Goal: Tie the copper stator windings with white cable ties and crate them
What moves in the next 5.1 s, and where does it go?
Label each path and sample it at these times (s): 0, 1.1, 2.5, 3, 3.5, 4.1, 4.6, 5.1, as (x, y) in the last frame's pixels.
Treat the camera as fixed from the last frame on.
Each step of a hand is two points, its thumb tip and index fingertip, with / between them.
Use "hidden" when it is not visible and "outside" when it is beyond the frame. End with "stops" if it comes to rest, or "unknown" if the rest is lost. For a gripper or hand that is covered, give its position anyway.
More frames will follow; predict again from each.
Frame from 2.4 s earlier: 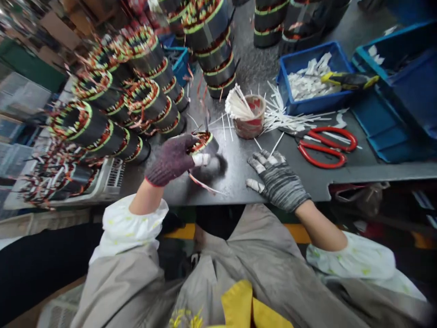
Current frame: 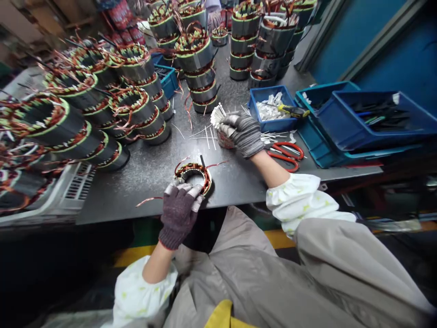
copper-wound stator: (193, 182) (194, 178) (193, 180) (192, 180) (204, 183) (200, 184) (193, 181) (191, 181)
white cable tie: (222, 113) (202, 176) (208, 191) (203, 196) (204, 186) (205, 175) (216, 157) (208, 162)
white cable tie: hidden hidden hidden hidden hidden hidden (229, 130) (214, 177)
left hand: (199, 195)/(200, 186) (199, 185)/(193, 171) (207, 196)/(209, 185) (204, 198)/(205, 186) (209, 200)/(210, 194) (202, 201)/(203, 197) (196, 198)/(204, 191) (198, 195)/(203, 183)
right hand: (220, 126)/(219, 123) (211, 190)/(210, 190) (206, 194)/(208, 190) (203, 199)/(206, 202) unknown

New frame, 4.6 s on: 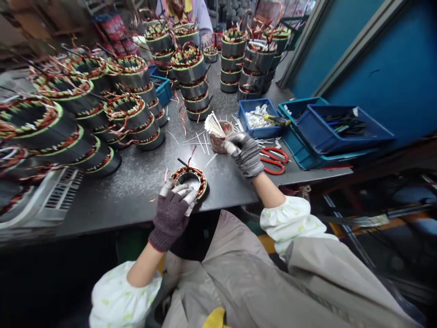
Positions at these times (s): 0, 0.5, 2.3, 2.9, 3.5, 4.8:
white cable tie: (210, 161) (203, 167) (207, 156) (208, 153) (208, 153) (218, 155)
white cable tie: (222, 137) (209, 179) (205, 190) (205, 194) (205, 192) (210, 190)
left hand: (192, 202)/(200, 194) (193, 198)/(198, 187) (197, 190)/(198, 183) (199, 196)/(202, 186) (203, 197)/(204, 185) (202, 199)/(203, 194)
right hand: (217, 147)/(217, 147) (221, 180)/(215, 180) (206, 189)/(209, 189) (204, 192)/(206, 192) (203, 191)/(204, 191) unknown

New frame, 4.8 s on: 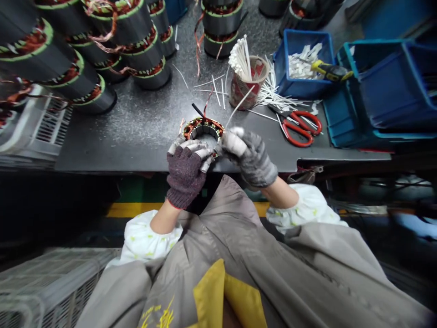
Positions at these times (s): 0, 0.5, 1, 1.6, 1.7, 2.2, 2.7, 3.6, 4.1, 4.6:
copper-wound stator: (203, 138) (206, 139) (199, 141) (196, 141) (196, 140) (196, 135) (196, 133) stops
white cable tie: (239, 105) (242, 105) (227, 109) (196, 91) (195, 88) (196, 79) (186, 81) (198, 77) stops
white cable tie: (220, 149) (243, 154) hidden hidden hidden hidden (199, 86) (218, 92) (218, 88) (218, 87)
white cable tie: hidden hidden hidden hidden (243, 58) (250, 121) (208, 143) (221, 151) (217, 162) (209, 138)
left hand: (208, 158)/(210, 152) (193, 156)/(197, 149) (201, 162)/(207, 156) (205, 158)/(211, 150) (206, 157)/(211, 150) (206, 152)/(209, 145) (206, 150)/(205, 147) (204, 152)/(206, 145) (204, 151)/(204, 145) (204, 146)/(203, 131)

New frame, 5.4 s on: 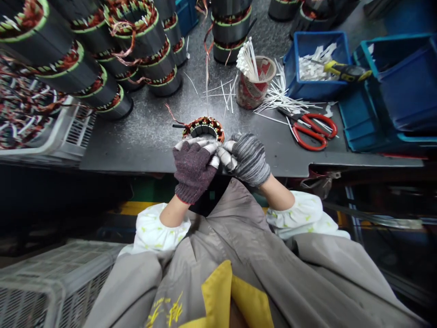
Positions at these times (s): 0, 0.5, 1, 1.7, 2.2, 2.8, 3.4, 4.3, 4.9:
copper-wound stator: (203, 137) (204, 136) (215, 144) (208, 149) (211, 139) (207, 142) (211, 138) (210, 142) (164, 114)
red-handled scissors: (309, 128) (309, 128) (309, 128) (305, 132) (282, 145) (256, 158) (252, 161) (301, 125) (311, 130)
white cable tie: (207, 88) (209, 91) (241, 102) (223, 119) (211, 130) (206, 137) (209, 138) hidden hidden
white cable tie: (220, 149) (221, 145) (246, 116) (244, 115) (243, 115) hidden hidden hidden hidden
left hand: (216, 157)/(218, 147) (210, 157)/(214, 147) (219, 168)/(220, 164) (208, 154)/(210, 150) (209, 156)/(210, 157) (207, 156)/(205, 158) (199, 149)/(201, 148) (224, 157)/(225, 139) (174, 110)/(162, 102)

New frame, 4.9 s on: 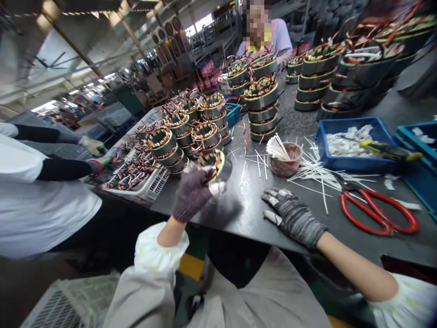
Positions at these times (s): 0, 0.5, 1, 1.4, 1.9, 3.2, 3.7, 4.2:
copper-wound stator: (213, 169) (217, 136) (207, 108) stops
copper-wound stator: (261, 93) (261, 93) (261, 93) (264, 84) (258, 98) (252, 195) stops
stack of stators: (264, 123) (264, 123) (264, 123) (261, 121) (258, 130) (244, 144) stops
left hand: (223, 180)/(216, 173) (232, 142)/(229, 126) (249, 151)/(250, 144) (274, 91)/(263, 75) (272, 102)/(255, 103) (235, 215)/(228, 195) (222, 183)/(232, 184) (249, 210)/(255, 203)

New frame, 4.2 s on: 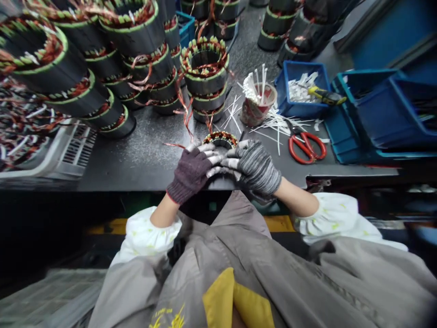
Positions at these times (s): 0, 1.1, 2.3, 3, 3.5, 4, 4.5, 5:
copper-wound stator: (220, 150) (209, 153) (213, 152) (213, 153) (215, 154) stops
white cable tie: hidden (262, 82) (241, 177) (229, 165) (230, 170) stops
left hand: (217, 167)/(222, 159) (218, 168)/(220, 159) (220, 168)/(222, 159) (222, 165)/(223, 160) (224, 170)/(227, 159) (225, 172)/(230, 158) (225, 174)/(230, 161) (226, 176)/(231, 167)
right hand: (219, 165)/(219, 163) (259, 92)/(258, 93) (251, 192)/(247, 195) (232, 164)/(231, 167) (233, 167)/(232, 168) (232, 168)/(232, 169) (231, 170)/(232, 172) (228, 173)/(225, 171)

